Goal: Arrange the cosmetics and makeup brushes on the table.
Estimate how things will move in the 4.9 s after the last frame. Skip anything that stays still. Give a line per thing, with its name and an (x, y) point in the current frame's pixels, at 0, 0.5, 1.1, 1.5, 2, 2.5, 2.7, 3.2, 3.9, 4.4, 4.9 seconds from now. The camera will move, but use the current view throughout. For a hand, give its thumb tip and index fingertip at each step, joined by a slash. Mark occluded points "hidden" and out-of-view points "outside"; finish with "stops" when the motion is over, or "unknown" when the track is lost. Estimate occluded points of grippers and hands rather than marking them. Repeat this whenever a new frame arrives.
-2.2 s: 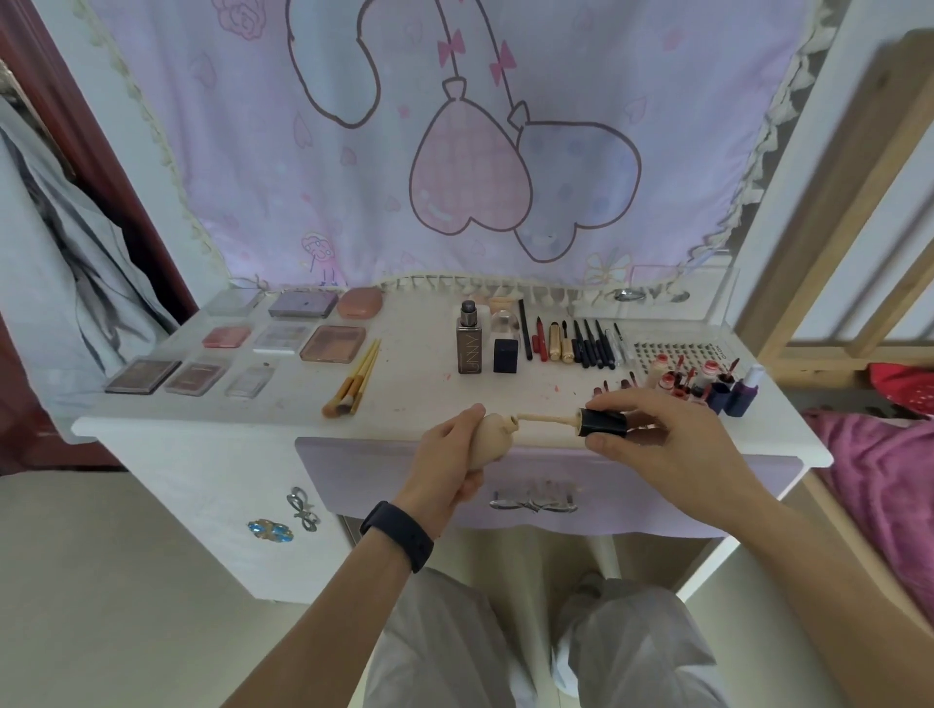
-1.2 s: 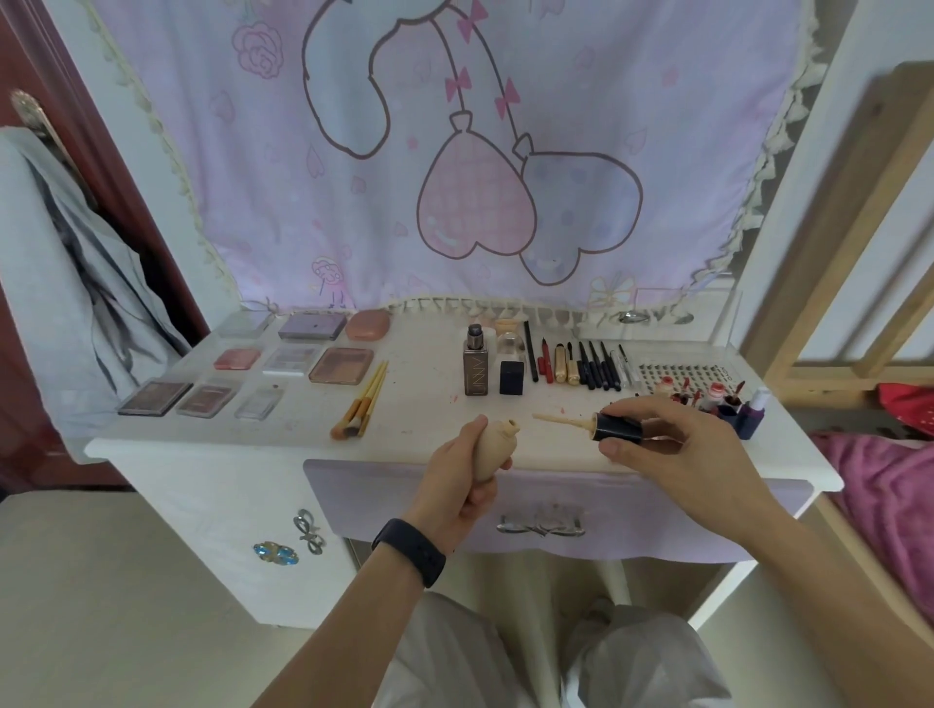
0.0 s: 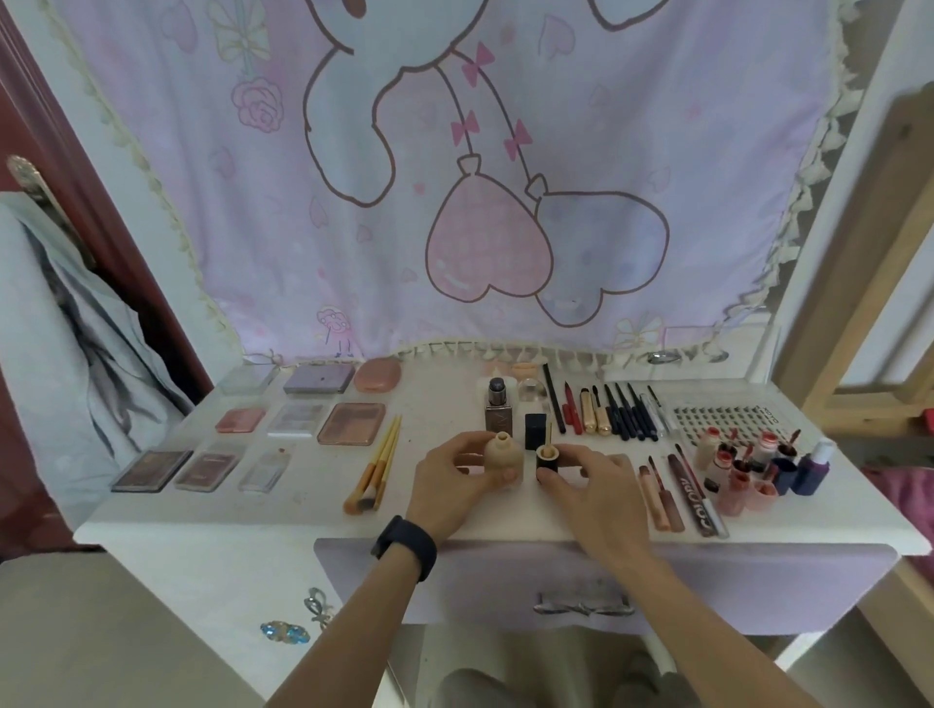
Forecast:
bunch of yellow makeup brushes: (374, 469) (374, 469) (374, 469) (374, 469) (381, 458) (449, 462) (455, 459) (452, 457) (454, 459) (452, 472) (452, 472)
left hand: (516, 471)/(500, 436) (512, 473)/(495, 443) (507, 480)/(487, 448) (485, 491)/(475, 441) (388, 488)/(393, 467) (450, 506)/(454, 474) (470, 505)/(463, 479) (460, 490)/(462, 471) (467, 486)/(451, 458) (438, 471)/(437, 452) (328, 449)/(318, 421)
right hand: (543, 468)/(546, 447) (540, 470)/(551, 458) (538, 480)/(555, 466) (542, 486)/(568, 450) (476, 550)/(477, 531) (491, 560)/(489, 515) (493, 561)/(491, 514) (495, 563)/(493, 516) (494, 561)/(492, 515) (495, 564)/(491, 517) (348, 548)/(346, 501)

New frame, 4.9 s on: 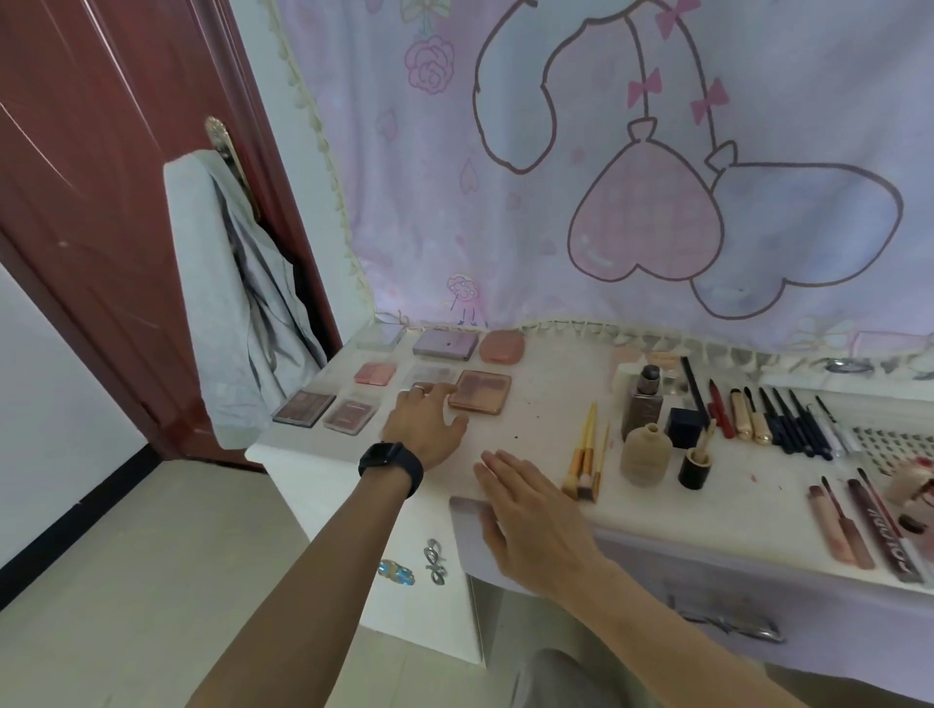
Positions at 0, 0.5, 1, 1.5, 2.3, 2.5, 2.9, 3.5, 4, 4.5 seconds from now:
square peach-brown makeup palette: (479, 391) (484, 389) (486, 373) (568, 455) (743, 546) (757, 564) (751, 566) (720, 558) (694, 541) (640, 560)
left hand: (463, 413)/(452, 385) (505, 406)/(480, 385) (501, 377)/(472, 372) (573, 507)/(539, 426) (816, 632)/(746, 495) (816, 652)/(748, 504) (766, 574)/(729, 509) (715, 549)/(702, 497) (652, 526)/(661, 504) (635, 575)/(603, 506)
right hand: (483, 511)/(482, 466) (466, 503)/(472, 461) (467, 501)/(471, 461) (606, 444)/(610, 428) (774, 583)/(720, 564) (784, 595)/(728, 549) (764, 576)/(728, 537) (738, 570)/(713, 537) (768, 545)/(725, 553) (710, 540)/(673, 533)

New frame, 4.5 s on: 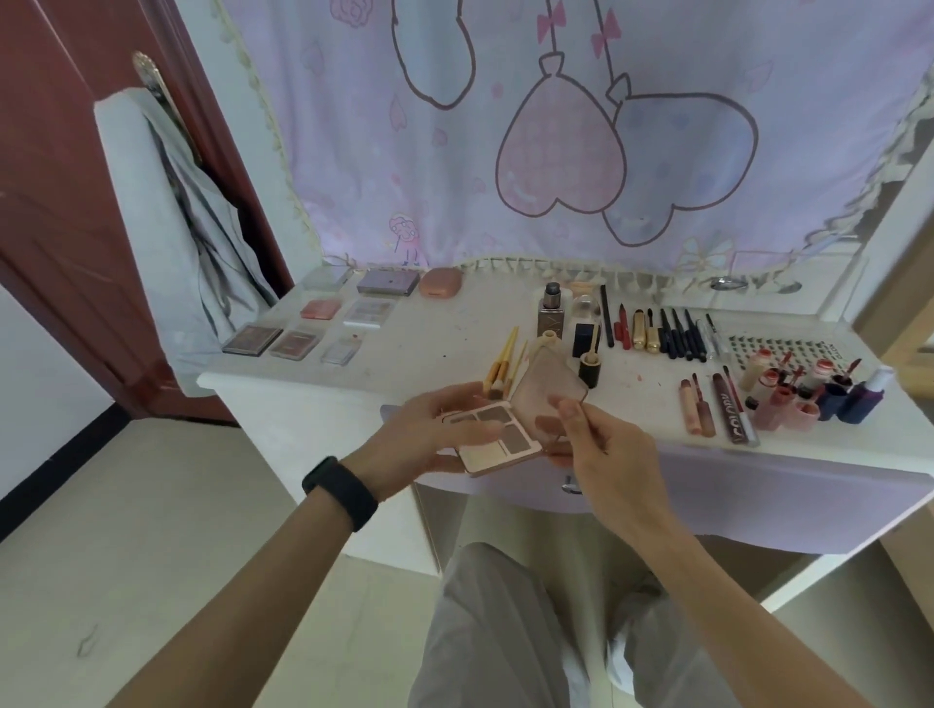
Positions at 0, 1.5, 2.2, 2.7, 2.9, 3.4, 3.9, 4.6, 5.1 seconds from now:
square peach-brown makeup palette: (514, 423) (481, 288) (490, 292) (491, 280) stops
rounded pink cushion compact: (439, 282) (439, 282) (439, 282) (439, 282) (439, 282) (439, 282) (439, 282) (443, 288) (425, 316)
left hand: (501, 429)/(494, 390) (507, 305)/(479, 295) (500, 314)/(464, 299) (502, 304)/(465, 297) (503, 306)/(464, 298) (440, 339)/(429, 311) (406, 318)/(396, 289) (455, 294)/(435, 279) (432, 313)/(413, 313)
right hand: (564, 402)/(542, 402) (567, 403)/(620, 371) (567, 408)/(620, 381) (568, 404)/(620, 376) (569, 402)/(620, 378) (510, 426)/(517, 399) (389, 389)/(409, 358) (393, 395)/(412, 364) (390, 389)/(409, 356)

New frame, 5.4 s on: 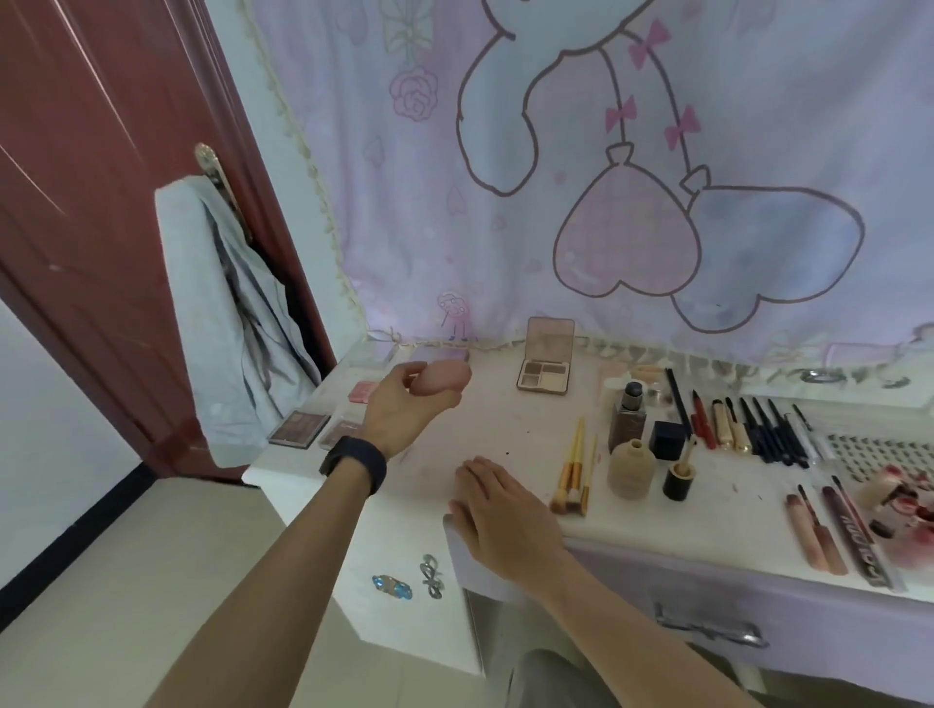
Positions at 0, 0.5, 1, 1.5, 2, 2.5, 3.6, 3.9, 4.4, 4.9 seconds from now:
rounded pink cushion compact: (441, 378) (552, 491) (631, 493) (674, 517) (680, 525) (662, 530) (641, 575) (643, 582) (630, 594) (618, 596)
left hand: (458, 393)/(426, 364) (558, 528)/(540, 433) (652, 516)/(622, 449) (677, 531)/(666, 443) (677, 522)/(659, 446) (640, 502)/(631, 455) (620, 568)/(602, 521) (603, 571)/(604, 521) (636, 608)/(602, 534) (624, 625)/(583, 530)
right hand: (455, 507)/(465, 477) (598, 486)/(577, 481) (646, 508)/(618, 505) (684, 509)/(656, 474) (690, 512)/(656, 472) (685, 509)/(648, 463) (662, 542)/(654, 549) (666, 551)/(663, 565) (638, 560)/(633, 555) (623, 552)/(624, 554)

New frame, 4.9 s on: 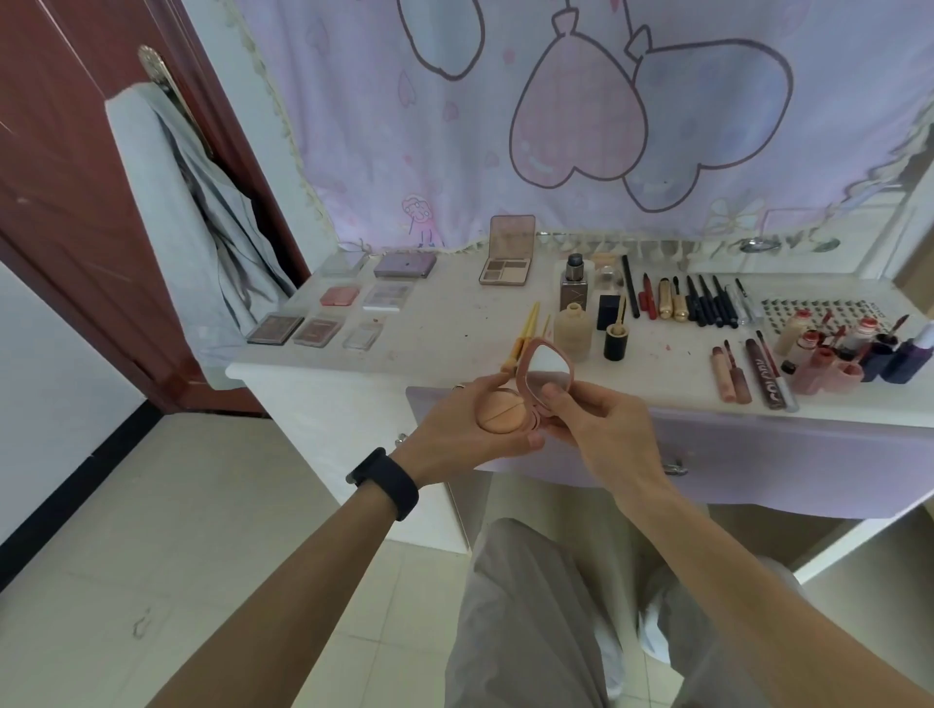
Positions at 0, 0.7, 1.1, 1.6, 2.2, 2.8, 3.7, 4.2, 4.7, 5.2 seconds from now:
rounded pink cushion compact: (525, 396) (468, 323) (489, 294) (498, 291) stops
small clear case with white powder: (362, 334) (362, 334) (362, 334) (362, 334) (362, 334) (363, 331) (481, 361) (563, 371) (580, 386) (567, 393)
left hand: (543, 436)/(519, 376) (486, 360)/(469, 344) (513, 309)/(484, 315) (522, 307)/(490, 317) (505, 299)/(471, 295) (375, 343)/(364, 332) (492, 381)/(469, 325) (578, 393)/(562, 341) (593, 413)/(585, 358) (569, 375)/(581, 384)
right hand: (545, 381)/(542, 377) (578, 411)/(584, 385) (577, 418)/(580, 380) (576, 419)/(579, 379) (578, 419)/(580, 381) (435, 416)/(429, 363) (499, 358)/(497, 362) (578, 382)/(563, 383) (588, 376)/(575, 377) (567, 413)/(568, 360)

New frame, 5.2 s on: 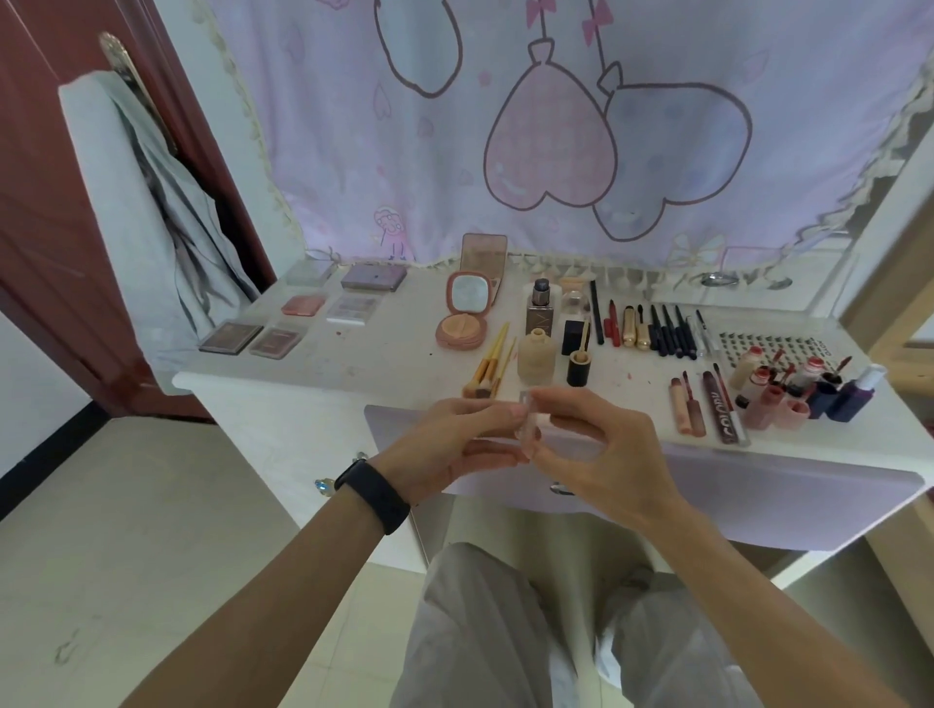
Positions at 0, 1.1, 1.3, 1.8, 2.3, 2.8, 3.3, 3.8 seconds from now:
small clear case with white powder: (525, 423) (531, 418) (523, 421) (488, 435) (462, 416) hidden hidden hidden
left hand: (526, 406)/(540, 414) (525, 412)/(529, 392) (503, 417)/(517, 399) (506, 456)/(497, 412) (479, 433)/(466, 393) (455, 372)/(433, 386) (470, 371)/(441, 388) (466, 367)/(439, 388)
right hand: (524, 445)/(527, 390) (537, 410)/(528, 399) (543, 402)/(533, 406) (510, 416)/(497, 426) (502, 416)/(490, 425) (534, 456)/(538, 413) stops

